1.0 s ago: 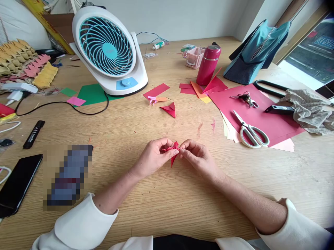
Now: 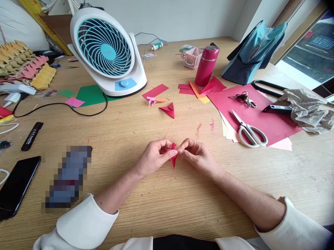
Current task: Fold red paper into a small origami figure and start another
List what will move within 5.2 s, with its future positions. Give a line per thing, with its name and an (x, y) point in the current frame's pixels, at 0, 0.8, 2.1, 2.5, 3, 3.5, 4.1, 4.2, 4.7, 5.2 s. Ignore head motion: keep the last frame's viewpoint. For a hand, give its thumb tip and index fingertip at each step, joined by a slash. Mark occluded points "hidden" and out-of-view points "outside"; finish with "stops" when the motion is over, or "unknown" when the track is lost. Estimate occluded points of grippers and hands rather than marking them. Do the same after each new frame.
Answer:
left hand: (179, 151)/(173, 154) (179, 146)/(176, 148) (178, 151)/(176, 153) (179, 153)/(177, 155) (178, 154)/(177, 155) (172, 155)/(176, 156) (178, 151)/(178, 151) (176, 150)/(177, 149) (176, 149)/(176, 146) (178, 148)/(176, 146)
right hand: (177, 149)/(181, 153) (183, 157)/(176, 158) (177, 150)/(180, 152) (178, 149)/(182, 150) (178, 148)/(181, 151) (177, 150)/(181, 154) (179, 145)/(182, 150) (179, 146)/(181, 150) (175, 151)/(179, 155) (177, 149)/(179, 154)

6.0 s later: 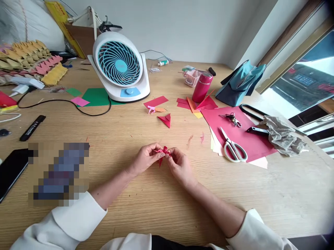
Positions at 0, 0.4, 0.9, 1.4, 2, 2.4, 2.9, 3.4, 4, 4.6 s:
small red origami figure: (164, 152) (165, 152) (173, 150) (173, 150) (173, 150) (172, 146) (175, 145) (175, 149) stops
left hand: (168, 153)/(165, 154) (169, 152)/(165, 151) (174, 152)/(173, 151) (170, 154)/(173, 150) (169, 153)/(172, 150) (170, 147)/(168, 146) (168, 152)/(170, 151) (169, 157)/(174, 158) (169, 156)/(172, 157) (167, 154)/(173, 153)
right hand: (165, 154)/(166, 156) (167, 153)/(168, 156) (173, 151)/(174, 154) (171, 152)/(174, 154) (168, 152)/(173, 152) (168, 148)/(173, 150) (173, 143)/(174, 149) (174, 150)/(174, 156) (174, 150)/(174, 156) (176, 147)/(177, 153)

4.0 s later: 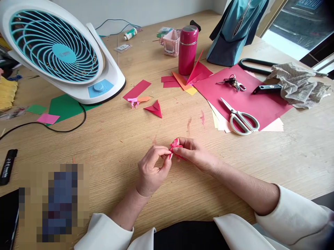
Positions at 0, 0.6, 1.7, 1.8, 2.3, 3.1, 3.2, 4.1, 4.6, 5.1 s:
small red origami figure: (174, 147) (176, 144) (173, 147) (173, 147) (172, 147) (168, 144) (168, 144) (169, 146) (171, 145) (172, 144)
left hand: (168, 154)/(171, 155) (166, 152)/(172, 150) (168, 150)/(167, 152) (169, 150)/(167, 151) (169, 150)/(167, 149) (168, 148)/(168, 150) (169, 148)/(169, 150) (172, 151)/(169, 154) (170, 149)/(171, 152) (168, 149)/(172, 150)

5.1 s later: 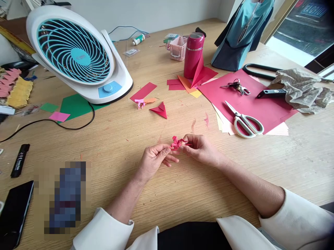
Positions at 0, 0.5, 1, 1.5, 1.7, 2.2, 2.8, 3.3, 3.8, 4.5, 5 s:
small red origami figure: (176, 144) (174, 148) (173, 149) (175, 149) (175, 149) (175, 151) (174, 149) (177, 149) (176, 151) (177, 155) (176, 154)
left hand: (173, 148)/(176, 149) (178, 154)/(174, 152) (179, 154)/(172, 153) (177, 151)/(173, 152) (176, 151)/(172, 152) (177, 154)/(174, 157) (180, 153)/(172, 155) (177, 151)/(174, 155) (174, 147)/(174, 150) (178, 151)/(175, 158) (177, 149)/(174, 155)
right hand: (177, 148)/(182, 149) (177, 153)/(181, 154) (174, 151)/(177, 152) (175, 152)/(179, 154) (176, 152)/(177, 153) (177, 146)/(178, 150) (176, 150)/(176, 152) (175, 150)/(178, 151) (173, 153)/(177, 154) (174, 155)/(179, 158) (175, 156)/(177, 157)

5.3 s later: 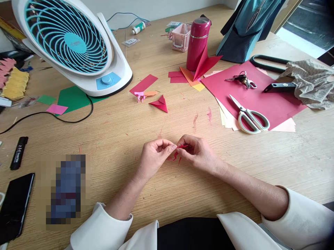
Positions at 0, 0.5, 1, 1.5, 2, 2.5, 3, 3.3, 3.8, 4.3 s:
small red origami figure: (177, 149) (177, 151) (177, 151) (177, 150) (176, 148) (176, 150) (176, 148) (175, 146) (175, 144) (173, 143)
left hand: (178, 146)/(175, 150) (177, 147)/(175, 151) (176, 147)/(174, 152) (173, 145)/(172, 152) (172, 144)/(171, 152) (172, 145)/(171, 152) (172, 144)/(171, 149) (171, 142)/(170, 146) (175, 143)/(171, 146) (177, 144)/(172, 146)

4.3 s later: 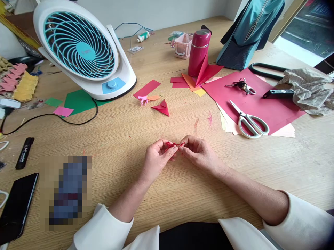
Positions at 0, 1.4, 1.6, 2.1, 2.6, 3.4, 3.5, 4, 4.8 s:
small red origami figure: (174, 146) (178, 148) (178, 149) (177, 150) (177, 152) stops
left hand: (179, 147)/(174, 149) (176, 149)/(179, 146) (177, 149)/(179, 148) (176, 147)/(178, 148) (179, 148)/(179, 150) (180, 149)/(179, 151) (180, 149)/(179, 152) (179, 150)/(179, 156) (180, 149)/(179, 153)

